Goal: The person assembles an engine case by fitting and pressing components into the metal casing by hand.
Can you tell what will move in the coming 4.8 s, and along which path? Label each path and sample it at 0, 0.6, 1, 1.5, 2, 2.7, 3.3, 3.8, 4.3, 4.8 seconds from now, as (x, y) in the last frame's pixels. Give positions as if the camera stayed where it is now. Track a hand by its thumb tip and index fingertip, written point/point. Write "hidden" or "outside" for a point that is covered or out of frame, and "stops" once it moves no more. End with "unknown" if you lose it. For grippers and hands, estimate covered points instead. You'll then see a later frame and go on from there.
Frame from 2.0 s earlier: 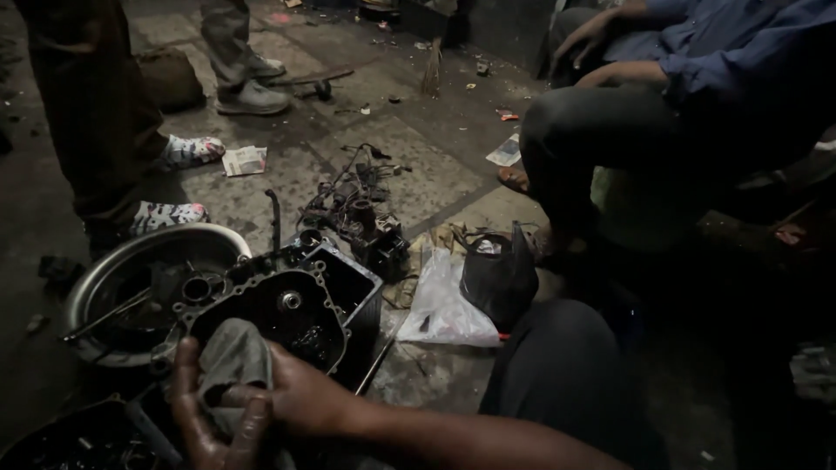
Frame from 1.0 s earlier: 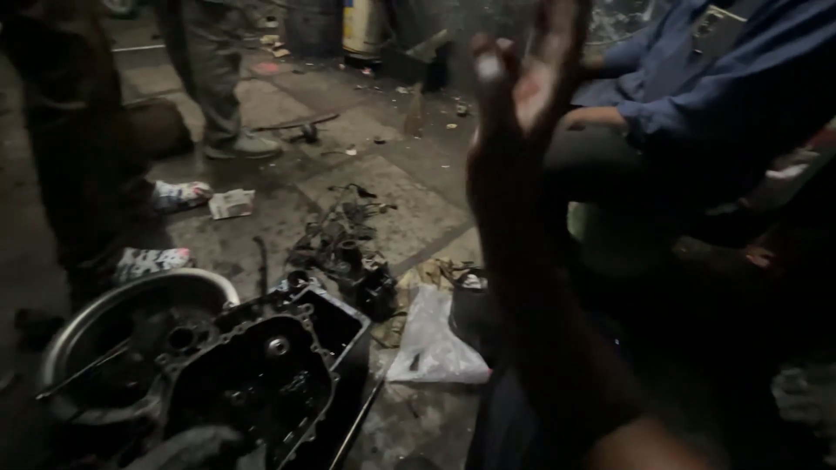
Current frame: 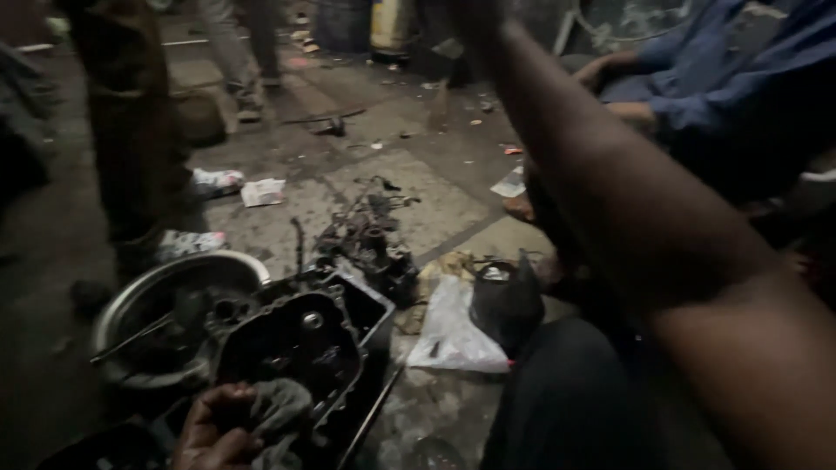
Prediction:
grey cloth rag: (278, 420) (431, 434) hidden hidden hidden hidden hidden hidden hidden hidden
black metal engine casing: (287, 359) (287, 359) (287, 359) (287, 359) (287, 359) (335, 357) (333, 347) (315, 347) (322, 342) (309, 356)
left hand: (250, 435)/(250, 402) (396, 458)/(407, 438) (390, 449)/(398, 427) (406, 443)/(411, 420) (389, 432)/(392, 408) (258, 353)/(255, 334) (289, 326)/(285, 311) (284, 343)/(268, 326) (287, 342)/(278, 324) (277, 344)/(268, 326)
right hand: outside (451, 383)/(449, 356) (462, 72)/(437, 33) (345, 228)/(326, 218) (309, 320)/(286, 295) (354, 320)/(343, 303) (365, 291)/(390, 275) (368, 145)/(304, 157) (373, 166)/(361, 215) (419, 129)/(345, 126)

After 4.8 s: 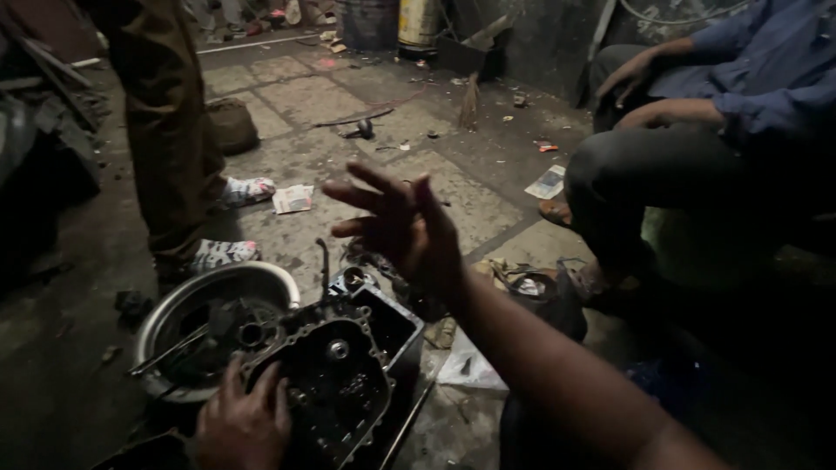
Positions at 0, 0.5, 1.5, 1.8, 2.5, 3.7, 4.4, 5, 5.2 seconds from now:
left hand: (281, 385)/(271, 365) (291, 381)/(280, 363) (294, 374)/(285, 356) (293, 376)/(279, 360) (293, 383)/(283, 369) (291, 388)/(282, 372) (289, 380)/(282, 361) stops
right hand: (430, 171)/(347, 162) (328, 361)/(310, 340) (336, 354)/(324, 336) (331, 347)/(327, 331) (325, 351)/(324, 335) (318, 355)/(314, 344) (330, 338)/(313, 326) (351, 293)/(315, 267) (350, 289)/(319, 265)

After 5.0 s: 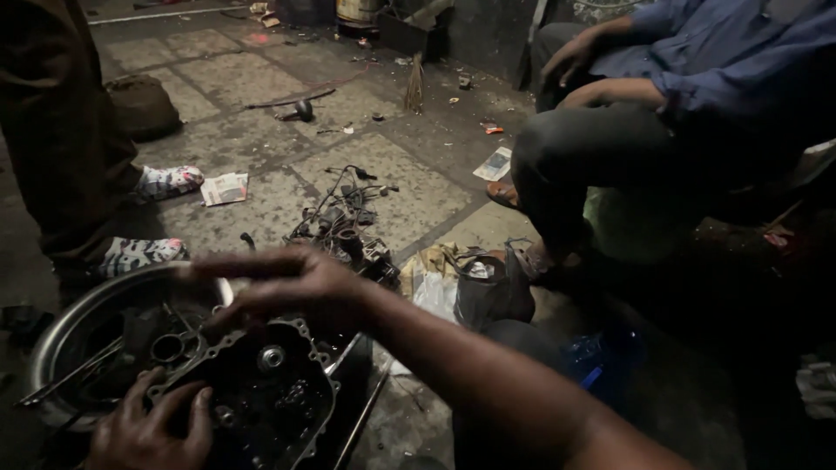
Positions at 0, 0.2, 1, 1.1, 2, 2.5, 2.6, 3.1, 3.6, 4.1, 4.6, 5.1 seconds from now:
black metal engine casing: (246, 398) (251, 402) (249, 420) (247, 421) (253, 422) (251, 421) (251, 422) (248, 424) (241, 422) (243, 424) stops
left hand: (205, 400)/(193, 384) (205, 399)/(194, 386) (200, 388)/(191, 380) (203, 388)/(194, 381) (202, 392)/(191, 388) (207, 396)/(194, 385) (209, 401)/(195, 386) (211, 400)/(194, 383) (159, 425)/(147, 374) (171, 416)/(172, 383) (203, 397)/(193, 387) (207, 393)/(194, 385)
right hand: (250, 307)/(208, 278) (247, 303)/(209, 277) (259, 368)/(234, 351) (267, 364)/(243, 349) (270, 372)/(250, 343) (265, 375)/(252, 348) (263, 376)/(249, 355) (244, 360)/(252, 339) (265, 364)/(246, 350) (271, 371)/(246, 355) (279, 372)/(245, 355) (290, 362)/(241, 352)

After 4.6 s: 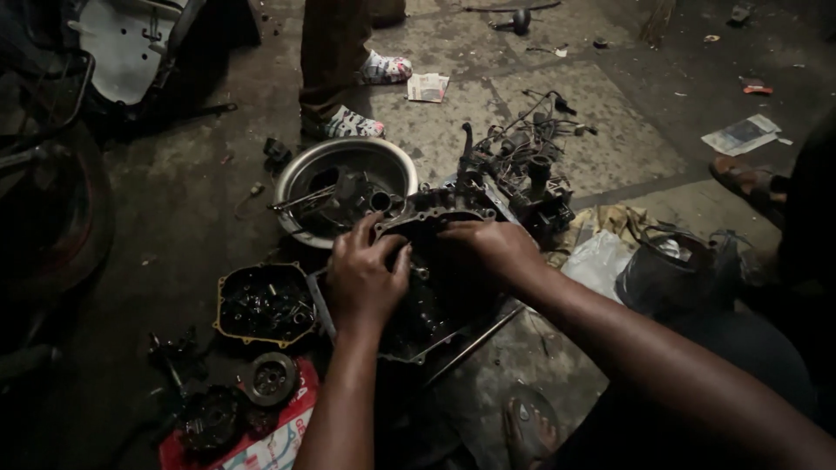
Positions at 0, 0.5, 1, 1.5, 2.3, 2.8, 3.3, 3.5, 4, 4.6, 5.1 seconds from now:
left hand: (401, 254)/(395, 243) (403, 252)/(393, 243) (405, 247)/(394, 242) (406, 245)/(395, 240) (388, 265)/(392, 247) (391, 261)/(390, 241) (398, 265)/(396, 251) (401, 263)/(395, 254) (403, 262)/(393, 259) (404, 263)/(396, 260) (403, 260)/(400, 257)
right hand: (461, 257)/(438, 233) (469, 253)/(432, 230) (464, 257)/(432, 229) (463, 256)/(438, 228) (470, 244)/(440, 224) (470, 247)/(440, 222) (469, 246)/(439, 226) (472, 247)/(441, 227) (464, 253)/(443, 232) (464, 256)/(440, 234) (454, 242)/(444, 231)

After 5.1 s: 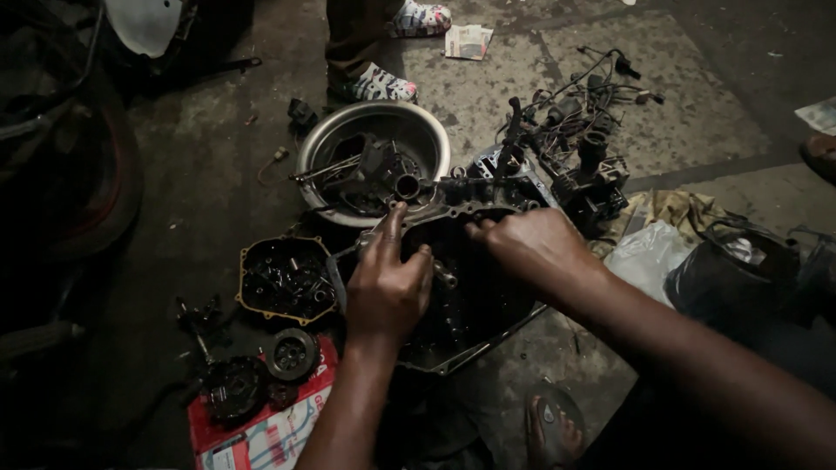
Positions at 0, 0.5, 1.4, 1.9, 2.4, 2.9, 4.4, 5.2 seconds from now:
left hand: (427, 255)/(423, 252) (427, 252)/(414, 258) (428, 254)/(417, 253) (421, 252)/(421, 232) (428, 258)/(426, 237) (436, 253)/(433, 236) (402, 264)/(380, 212) (405, 261)/(384, 215)
right hand: (487, 236)/(476, 220) (500, 236)/(469, 218) (488, 236)/(470, 221) (489, 264)/(456, 226) (487, 278)/(455, 232) (487, 268)/(461, 234) (467, 230)/(459, 224) (485, 239)/(474, 225)

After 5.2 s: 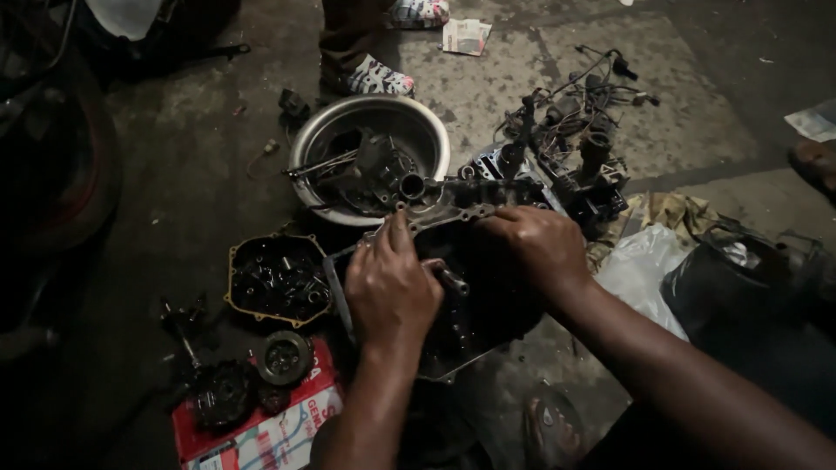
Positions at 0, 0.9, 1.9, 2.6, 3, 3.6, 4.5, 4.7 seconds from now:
black metal engine casing: (457, 290) (451, 279) (453, 286) (447, 283) (445, 290) stops
left hand: (411, 259)/(392, 213) (432, 251)/(385, 202) (428, 257)/(383, 208) (423, 244)/(375, 210) (423, 243)/(378, 210) (414, 239)/(377, 212) (405, 236)/(373, 211) (405, 234)/(372, 211)
right hand: (493, 239)/(482, 225) (472, 229)/(474, 218) (475, 238)/(470, 222) (521, 410)/(513, 408) (523, 364)/(512, 350) (509, 347)/(510, 348) (463, 429)/(469, 423) (468, 434)/(474, 427)

